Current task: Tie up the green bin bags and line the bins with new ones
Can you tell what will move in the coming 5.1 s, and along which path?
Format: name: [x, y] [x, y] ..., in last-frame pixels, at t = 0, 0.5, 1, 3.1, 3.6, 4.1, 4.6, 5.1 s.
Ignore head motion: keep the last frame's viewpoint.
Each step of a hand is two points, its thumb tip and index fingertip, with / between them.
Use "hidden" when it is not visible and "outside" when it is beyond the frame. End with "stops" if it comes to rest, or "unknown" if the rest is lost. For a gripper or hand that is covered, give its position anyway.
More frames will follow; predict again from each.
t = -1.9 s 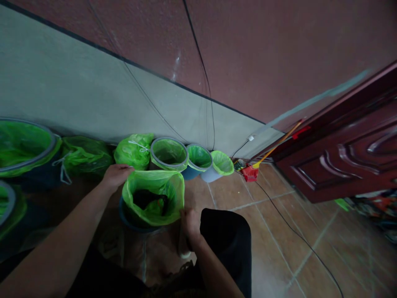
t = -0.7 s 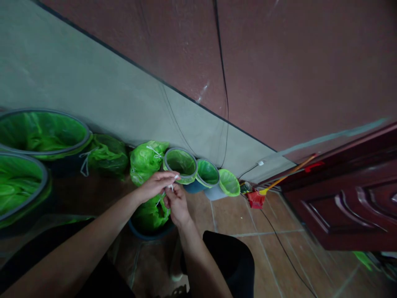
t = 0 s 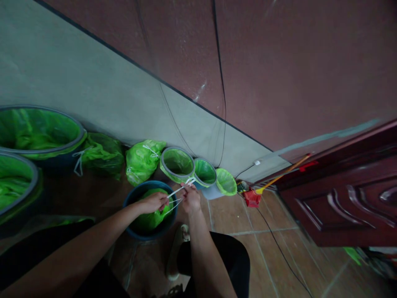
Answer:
left hand: [173, 199]/[167, 206] [171, 209]/[168, 212] [172, 202]/[166, 209] [165, 199]/[164, 202] [162, 196]/[157, 200] [174, 202]/[171, 203] [173, 208]/[170, 211] [170, 201]/[168, 202]
right hand: [185, 183]/[189, 187] [177, 172]/[177, 177] [170, 188]/[171, 189] [186, 198]/[183, 205] [185, 202]/[182, 209] [182, 196]/[182, 208] unknown

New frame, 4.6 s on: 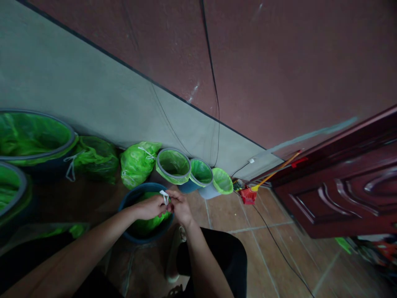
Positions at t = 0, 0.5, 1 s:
left hand: [170, 209]/[167, 212] [167, 203]/[165, 203] [163, 203]/[165, 204]

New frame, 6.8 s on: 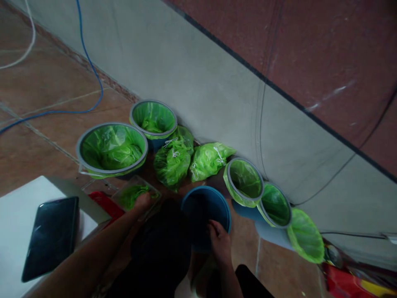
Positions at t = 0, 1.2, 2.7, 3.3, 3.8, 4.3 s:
empty green bin bag: hidden [161, 180] outside outside outside outside
right hand: [210, 225]/[207, 222] [197, 164]/[198, 167] outside outside outside outside

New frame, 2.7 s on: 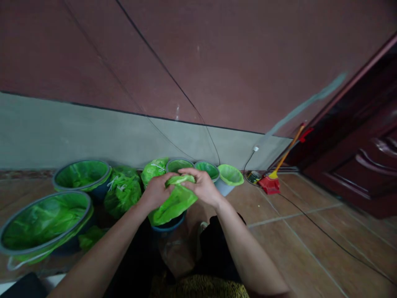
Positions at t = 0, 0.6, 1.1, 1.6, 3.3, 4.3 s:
empty green bin bag: [173, 201] [174, 205] [174, 203] [179, 223] [187, 205] [185, 191]
left hand: [172, 185]/[179, 176] [131, 191]/[133, 185] unknown
right hand: [181, 185]/[177, 174] [231, 189]/[225, 185] [223, 199]/[220, 191] [210, 210]/[203, 199] [238, 196]/[231, 185] [235, 215]/[233, 212]

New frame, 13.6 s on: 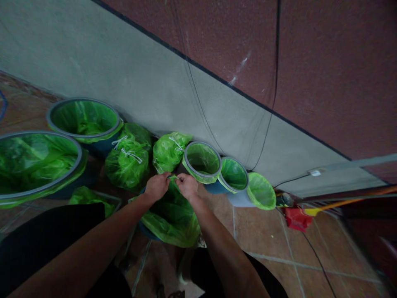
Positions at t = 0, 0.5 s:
empty green bin bag: [171, 215] [168, 206]
left hand: [169, 180]/[169, 176] [154, 179]/[157, 170]
right hand: [176, 180]/[176, 180] [190, 193]/[190, 194]

